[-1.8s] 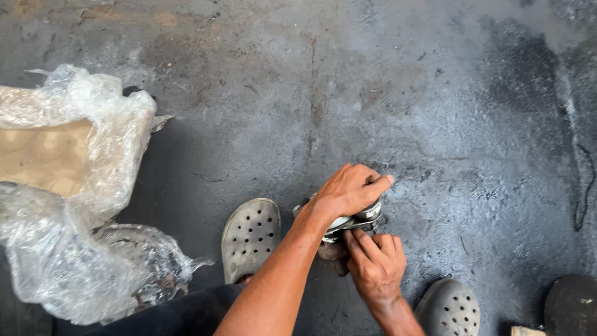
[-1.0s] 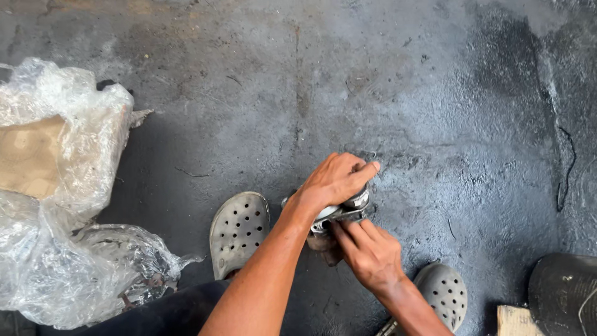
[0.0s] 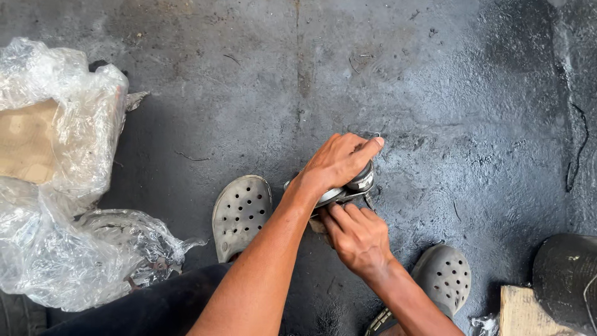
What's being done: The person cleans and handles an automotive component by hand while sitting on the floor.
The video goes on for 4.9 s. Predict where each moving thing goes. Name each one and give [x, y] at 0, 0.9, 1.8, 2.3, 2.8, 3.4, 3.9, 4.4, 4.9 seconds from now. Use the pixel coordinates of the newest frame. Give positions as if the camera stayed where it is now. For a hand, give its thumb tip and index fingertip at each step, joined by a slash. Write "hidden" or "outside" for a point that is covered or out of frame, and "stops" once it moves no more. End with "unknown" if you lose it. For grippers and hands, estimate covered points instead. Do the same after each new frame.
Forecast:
metal turbocharger with black hose: [337, 196] [331, 200] [334, 197] [335, 198] [331, 202] [362, 216] [362, 216] [334, 185] [337, 184]
small flat scraper blade: hidden hidden hidden hidden [418, 197] [473, 162] hidden hidden hidden
left hand: [379, 142]/[351, 164] [377, 143]/[350, 164] [377, 142]/[358, 165] [376, 144]/[353, 168] [382, 150]/[362, 168] [247, 200]/[236, 179] [332, 208]/[325, 148] [328, 203]/[322, 152] [325, 205]/[322, 153]
right hand: [330, 229]/[323, 212] [325, 232]/[324, 212] [338, 226]/[330, 207] [347, 228]/[337, 209] [420, 201]/[413, 202] [472, 173]/[471, 162] [483, 214]/[482, 205] [374, 222]/[367, 204] [366, 227]/[354, 212]

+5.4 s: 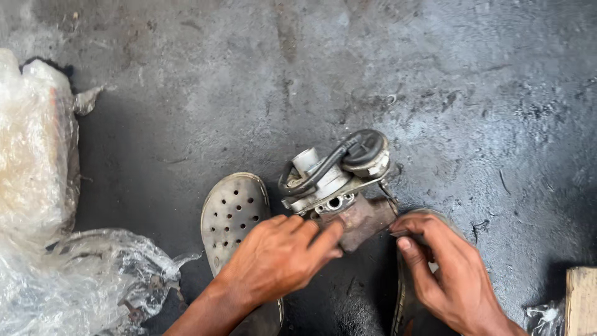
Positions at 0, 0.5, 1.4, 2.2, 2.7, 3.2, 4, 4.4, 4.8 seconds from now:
small flat scraper blade: [396, 234] [394, 251] [398, 248] hidden hidden [387, 210] [371, 200] [363, 195] [364, 194]
left hand: [337, 255]/[337, 225] [343, 248]/[341, 213] [335, 252]/[333, 214] [330, 219]/[317, 159] [323, 229]/[319, 162] [326, 229]/[320, 163] [331, 224]/[323, 156] stops
right hand: [402, 243]/[399, 230] [399, 263]/[399, 249] [402, 258]/[400, 246] [360, 222]/[370, 218] [362, 229]/[370, 222] [389, 220]/[393, 201] [369, 215]/[374, 203] [369, 213]/[372, 201] [373, 216]/[376, 199]

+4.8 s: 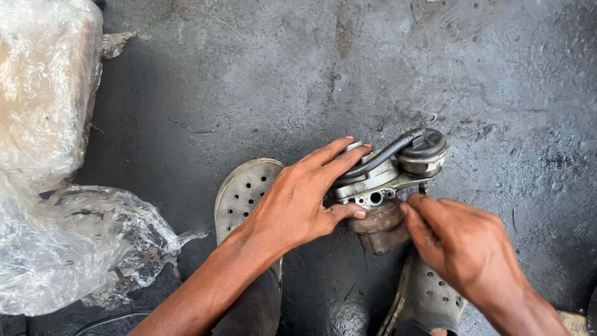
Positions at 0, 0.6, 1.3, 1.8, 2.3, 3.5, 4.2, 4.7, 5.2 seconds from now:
small flat scraper blade: [400, 195] [401, 195] [402, 190] [401, 188] [401, 178] [414, 191] [411, 190] [405, 189] [403, 185]
left hand: [363, 220]/[366, 148] [366, 221]/[367, 145] [368, 222]/[370, 143] [369, 222]/[372, 143] [373, 215]/[374, 136] stops
right hand: [406, 218]/[412, 202] [405, 215]/[407, 204] [405, 203]/[407, 188] [407, 205]/[407, 192] [407, 198]/[409, 188] [420, 199]/[424, 188] [423, 201]/[423, 183] [413, 198]/[418, 182] [410, 200]/[415, 182]

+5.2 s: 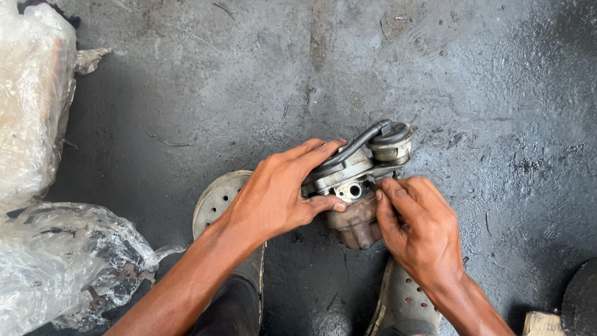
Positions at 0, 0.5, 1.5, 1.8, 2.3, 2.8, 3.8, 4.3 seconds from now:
left hand: [345, 211]/[342, 140] [346, 209]/[341, 139] [345, 209]/[341, 138] [337, 209]/[340, 139] [335, 204]/[338, 141] stops
right hand: [380, 197]/[384, 179] [377, 198]/[378, 182] [379, 197]/[378, 180] [397, 199]/[376, 184] [388, 204]/[368, 188] [387, 206]/[364, 185] [383, 214]/[360, 185] [380, 216]/[358, 186]

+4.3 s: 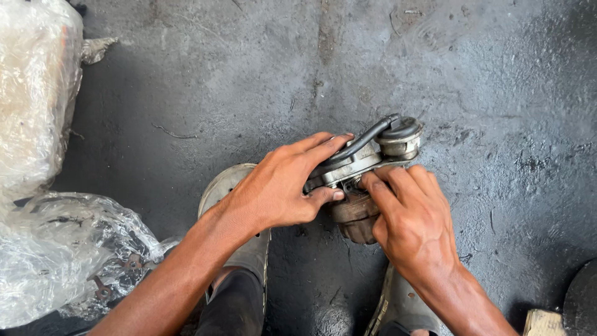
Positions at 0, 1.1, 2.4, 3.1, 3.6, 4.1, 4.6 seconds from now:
small flat scraper blade: hidden hidden hidden hidden [390, 186] [380, 190] [372, 187]
right hand: [386, 212]/[364, 181] [387, 206]/[369, 180] [387, 207]/[366, 181] [396, 204]/[373, 182] [398, 189]/[402, 177] [386, 195]/[395, 184] [378, 200]/[383, 186]

